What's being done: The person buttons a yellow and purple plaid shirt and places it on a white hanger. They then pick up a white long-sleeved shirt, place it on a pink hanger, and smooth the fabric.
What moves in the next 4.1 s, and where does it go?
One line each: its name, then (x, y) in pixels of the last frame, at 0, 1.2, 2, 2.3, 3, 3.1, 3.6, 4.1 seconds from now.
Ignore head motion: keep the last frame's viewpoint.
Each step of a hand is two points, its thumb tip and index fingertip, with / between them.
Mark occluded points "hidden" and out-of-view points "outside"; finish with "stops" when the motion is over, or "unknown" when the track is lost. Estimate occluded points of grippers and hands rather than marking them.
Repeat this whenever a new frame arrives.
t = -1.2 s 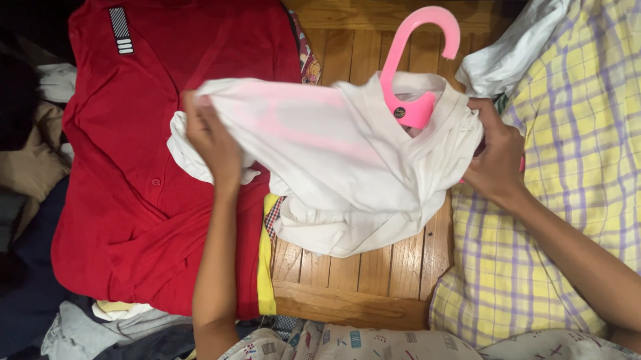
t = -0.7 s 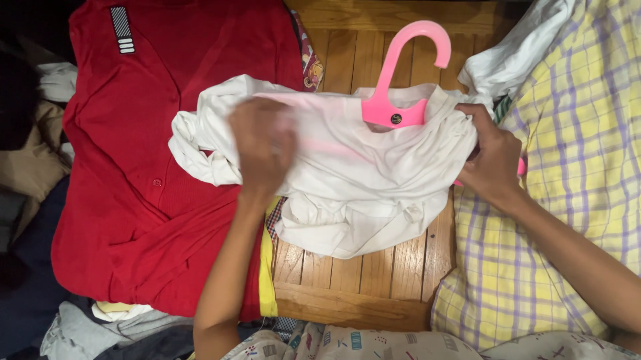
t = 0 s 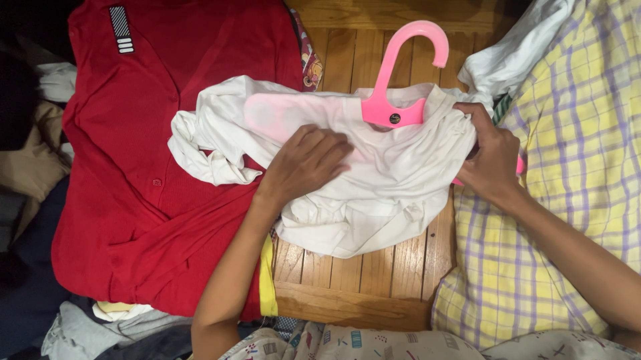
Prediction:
white long-sleeved shirt: (356, 180) (350, 179) (342, 180) (343, 182) (347, 198) (347, 200) (344, 194) (358, 186)
pink plastic hanger: (394, 118) (399, 114) (389, 134) (388, 136) (379, 158) (377, 159) (378, 150) (350, 131)
left hand: (352, 164)/(346, 148) (311, 138)/(316, 135) (206, 98)/(200, 137) (232, 106)/(229, 114) (304, 149)/(301, 156) (305, 149)/(303, 155) (301, 150)/(300, 147) (282, 144)/(279, 120)
right hand: (434, 153)/(455, 113) (440, 145)/(460, 113) (439, 146)/(450, 122) (443, 147)/(449, 123) (424, 172)/(435, 135) (423, 173)/(432, 138) (425, 164)/(436, 129) (476, 109)/(488, 78)

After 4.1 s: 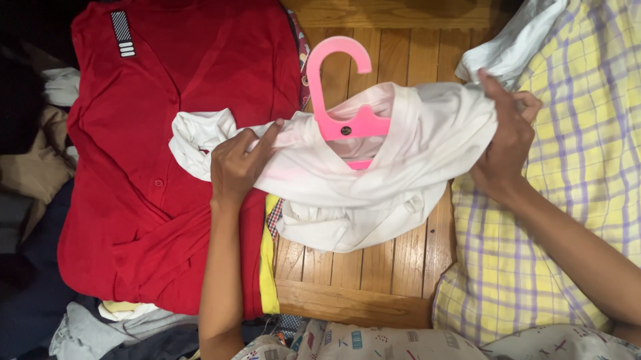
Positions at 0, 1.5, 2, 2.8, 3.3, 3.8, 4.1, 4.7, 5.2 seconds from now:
white long-sleeved shirt: (356, 185) (352, 132) (351, 147) (366, 136) (336, 134) (324, 138) (393, 142) (339, 142) (380, 138)
pink plastic hanger: (347, 130) (263, 66) (286, 86) (255, 79) (215, 44) (240, 55) (236, 54) (240, 56) (232, 53)
left hand: (280, 145)/(277, 120) (226, 118)/(216, 101) (232, 130)/(224, 123) (209, 123)/(202, 118) (200, 115)/(192, 114) (215, 115)/(206, 116) stops
right hand: (471, 106)/(483, 75) (480, 175)/(459, 163) (449, 167)/(440, 132) (451, 192)/(458, 155) (480, 90)/(434, 104) (414, 192)/(429, 190) (520, 157)/(493, 117) (479, 199)/(498, 200) (466, 188)/(458, 127)

